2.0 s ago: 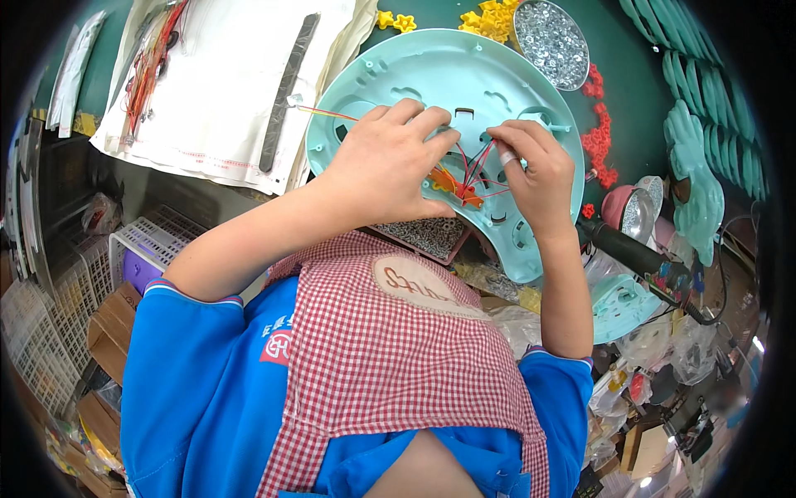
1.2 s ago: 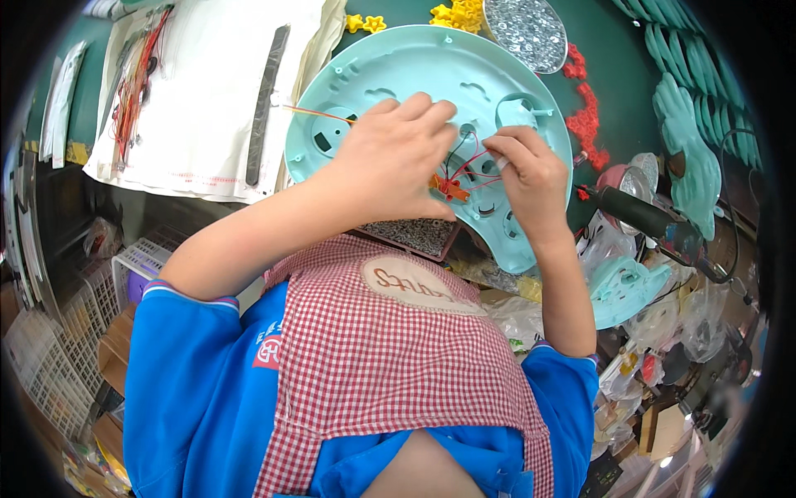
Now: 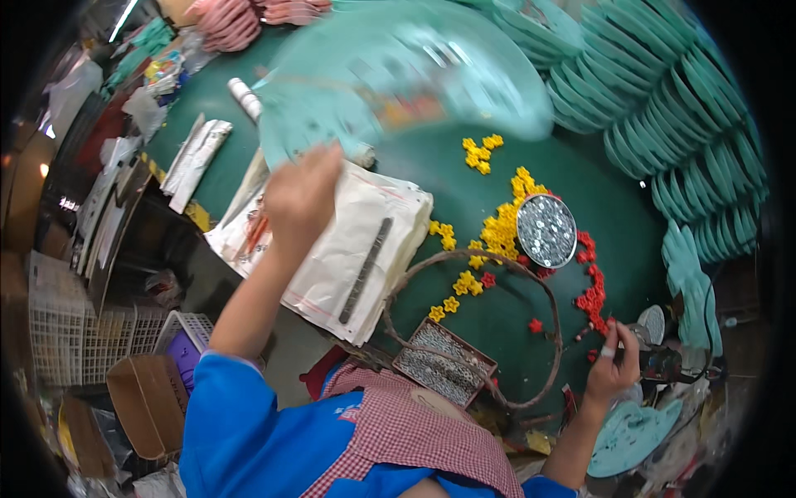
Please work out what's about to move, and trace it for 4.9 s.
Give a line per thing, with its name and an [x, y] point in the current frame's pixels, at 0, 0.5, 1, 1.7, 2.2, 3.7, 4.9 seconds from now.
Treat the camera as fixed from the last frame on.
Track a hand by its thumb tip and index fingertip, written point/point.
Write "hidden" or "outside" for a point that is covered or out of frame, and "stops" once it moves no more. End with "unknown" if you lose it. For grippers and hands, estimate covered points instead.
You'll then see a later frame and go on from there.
teal plastic toy shell with wiring: [404, 77] [477, 44] [549, 23] [549, 23] hidden hidden hidden
teal crescent plastic toy shell: [688, 286] [688, 286] [697, 281] [614, 208] [612, 173] [484, 312] [484, 312]
teal crescent plastic toy shell: hidden hidden [709, 293] [608, 233] [617, 257] stops
left hand: [332, 173]/[339, 155] [264, 67]/[261, 58] [272, 56]/[271, 42] [539, 164]/[556, 148] [574, 184]/[573, 185] [473, 195]/[476, 189] [458, 343]/[467, 341]
right hand: [612, 331]/[616, 323] [698, 386]/[707, 382] [693, 293]/[712, 275] [627, 308]/[638, 276] [639, 324]/[654, 313] [590, 276]/[590, 266] [486, 360]/[484, 352]

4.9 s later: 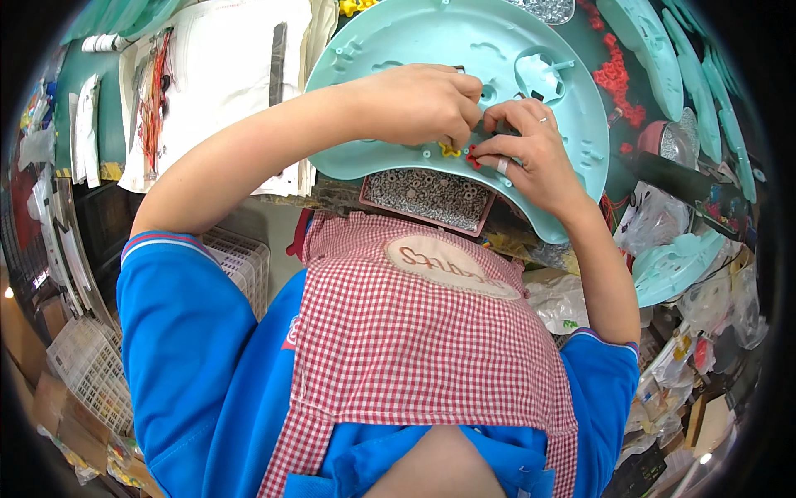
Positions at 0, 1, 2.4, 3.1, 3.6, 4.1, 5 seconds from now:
black electric screwdriver: [684, 187] [684, 187] [684, 187] [700, 213] [694, 256] [608, 230] [625, 260]
wire harness with orange circuit board and buzzer: hidden hidden hidden hidden [157, 59] [362, 33] [367, 148]
left hand: [442, 146]/[454, 141] [450, 135]/[447, 130] [273, 117]/[270, 104] [75, 94]/[72, 90] [107, 84]/[116, 68] unknown
right hand: [489, 164]/[482, 153] [457, 207]/[452, 198] [624, 179]/[640, 175] [705, 227]/[702, 187] [706, 288]/[698, 209] [565, 256]/[576, 130] [624, 328]/[655, 167]

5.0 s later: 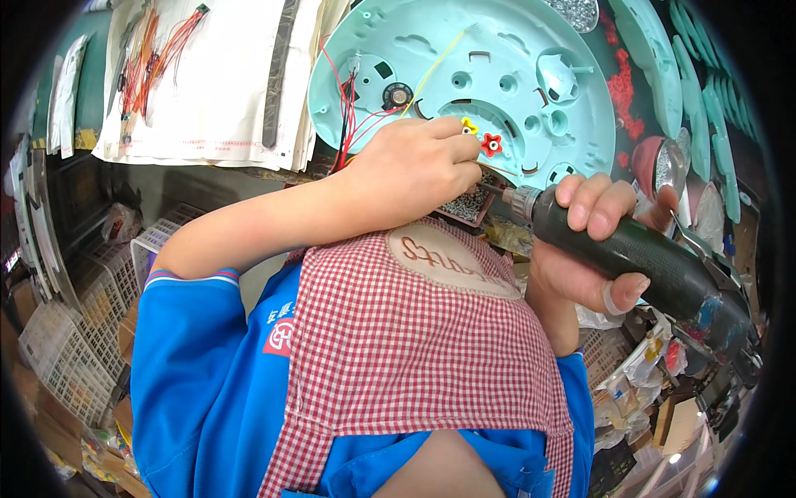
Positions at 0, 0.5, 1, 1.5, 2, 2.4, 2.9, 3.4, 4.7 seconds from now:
black electric screwdriver: [647, 264] [644, 261] [633, 212] [658, 230] [638, 207] [660, 204] [605, 181] [618, 167] [663, 214]
wire harness with orange circuit board and buzzer: [373, 124] [379, 117] [514, 119] [488, 141] [488, 146] [496, 146] [460, 132] [462, 135] [463, 128]
left hand: [456, 183]/[463, 178] [467, 181]/[474, 175] [508, 137]/[513, 125] [452, 127]/[451, 124] [453, 128]/[456, 125] [468, 143]/[468, 132] [432, 155]/[441, 121] [435, 153]/[444, 121] [434, 100]/[447, 71]
right hand: [637, 326]/[674, 184] [640, 338]/[687, 188] [562, 218]/[576, 136] [617, 236]/[614, 138] [591, 197]/[615, 95] [666, 269]/[685, 111] [573, 236]/[581, 96] [585, 203]/[605, 57] [678, 288]/[697, 138]

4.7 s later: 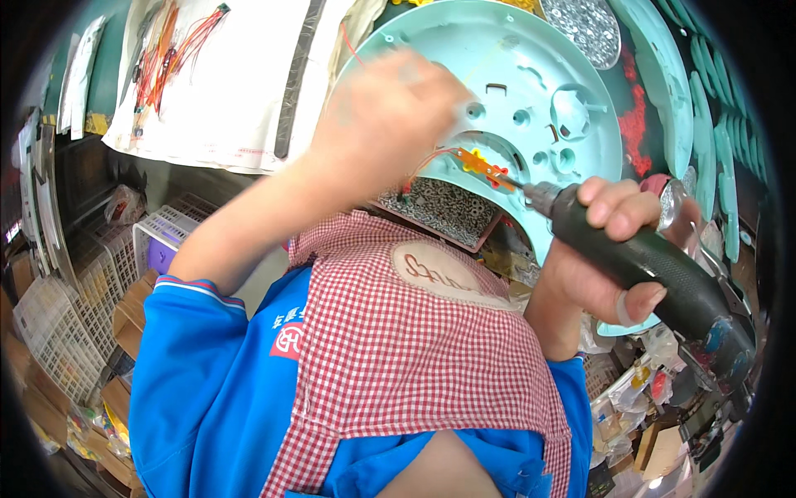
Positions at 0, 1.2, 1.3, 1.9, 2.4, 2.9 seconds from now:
black electric screwdriver: [653, 268] [682, 275] [684, 272] [705, 110] [710, 228] [709, 247]
wire harness with orange circuit board and buzzer: [470, 162] [492, 171] [493, 171] [482, 165] stops
left hand: [444, 128]/[460, 100] [552, 160]/[560, 154] [552, 160]/[560, 154] [578, 73]/[579, 65] [567, 125]/[575, 117] [560, 137]/[572, 126]
right hand: [657, 338]/[698, 198] [679, 302]/[709, 218] [684, 299]/[713, 214] [706, 74]/[704, 60] [715, 294]/[748, 186] [705, 317]/[748, 205]

